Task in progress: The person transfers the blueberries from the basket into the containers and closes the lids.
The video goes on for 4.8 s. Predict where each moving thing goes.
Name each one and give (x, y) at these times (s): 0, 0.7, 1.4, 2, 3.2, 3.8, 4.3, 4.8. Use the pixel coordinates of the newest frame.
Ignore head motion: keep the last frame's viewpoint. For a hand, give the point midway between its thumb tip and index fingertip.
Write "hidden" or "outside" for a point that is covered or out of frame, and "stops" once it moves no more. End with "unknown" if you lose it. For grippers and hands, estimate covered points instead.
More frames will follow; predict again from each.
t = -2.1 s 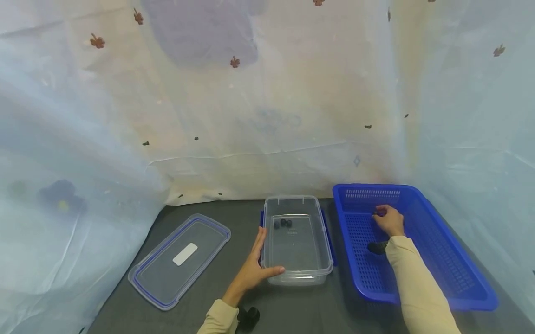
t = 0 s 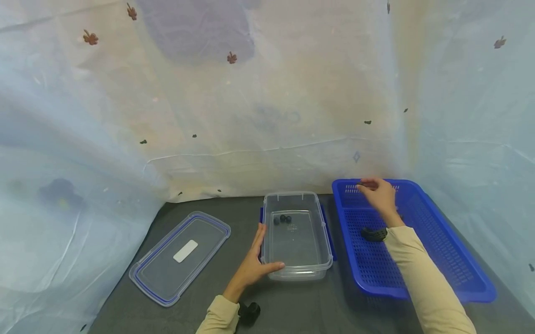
dark blueberry: (358, 183) (333, 180) (306, 183) (289, 196) (284, 217) (283, 222) stops
right hand: (358, 184) (332, 180) (304, 184) (285, 196) (282, 218) (282, 222) (283, 219) (280, 215)

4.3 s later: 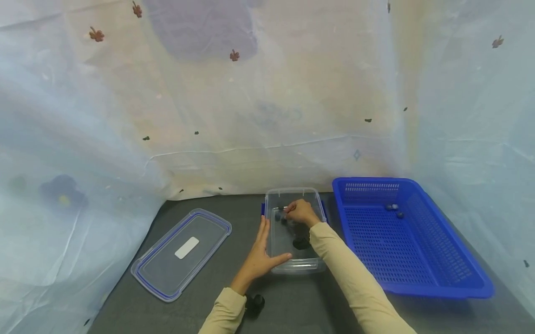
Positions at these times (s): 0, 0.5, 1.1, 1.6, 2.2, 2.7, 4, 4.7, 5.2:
right hand: (284, 216) (281, 213) (283, 201) (292, 192) (313, 177) (347, 171) (396, 191) (394, 204) (393, 209)

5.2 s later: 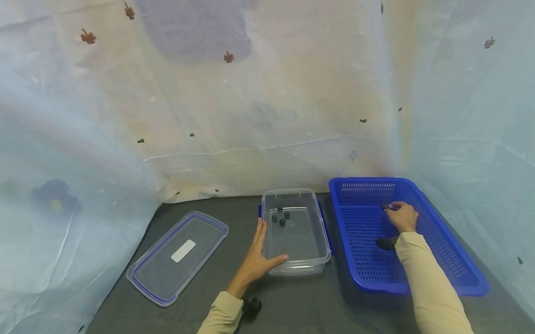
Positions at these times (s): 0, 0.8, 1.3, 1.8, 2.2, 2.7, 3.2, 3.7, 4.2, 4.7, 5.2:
dark blueberry: hidden hidden hidden (385, 213) (381, 207) (376, 198) (372, 192) (361, 190) (343, 192) (325, 193) (308, 197)
right hand: (389, 208) (389, 210) (388, 215) (386, 215) (382, 208) (376, 199) (371, 193) (359, 192) (340, 194) (322, 195) (305, 199)

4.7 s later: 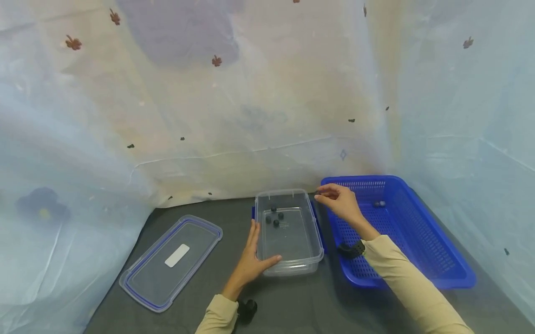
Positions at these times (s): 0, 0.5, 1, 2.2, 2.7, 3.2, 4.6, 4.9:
dark blueberry: (317, 193) (300, 197) (291, 198) (279, 206) (282, 213) stops
right hand: (314, 194) (298, 199) (288, 200) (277, 209) (281, 214) (282, 216) (277, 195) (281, 191)

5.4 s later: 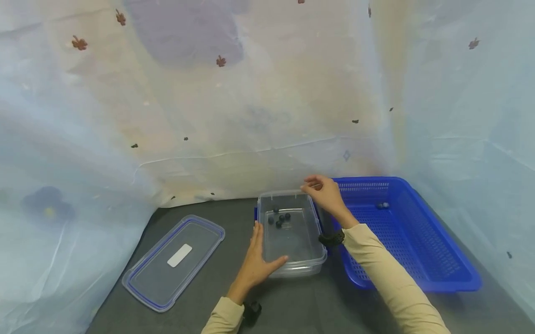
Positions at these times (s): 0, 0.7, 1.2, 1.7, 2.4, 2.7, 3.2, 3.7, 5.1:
dusty blue blueberry: (380, 206) (380, 206) (380, 206) (380, 206) (380, 206) (380, 206) hidden hidden (368, 196)
right hand: (299, 184) (335, 176) (355, 176) (370, 182) (382, 193) (381, 197) (378, 202) (377, 205) (369, 197)

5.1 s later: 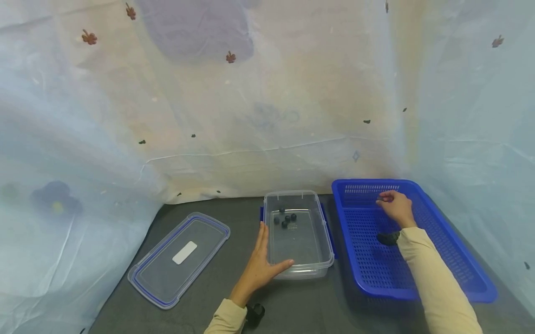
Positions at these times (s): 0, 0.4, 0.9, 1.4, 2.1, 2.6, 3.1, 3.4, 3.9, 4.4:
dusty blue blueberry: (378, 199) (374, 193) (371, 190) (360, 184) (332, 187) (306, 195) (288, 202) (284, 203) (282, 206) (282, 213)
right hand: (378, 199) (373, 194) (370, 190) (358, 185) (330, 188) (304, 197) (285, 204) (281, 205) (279, 208) (279, 215)

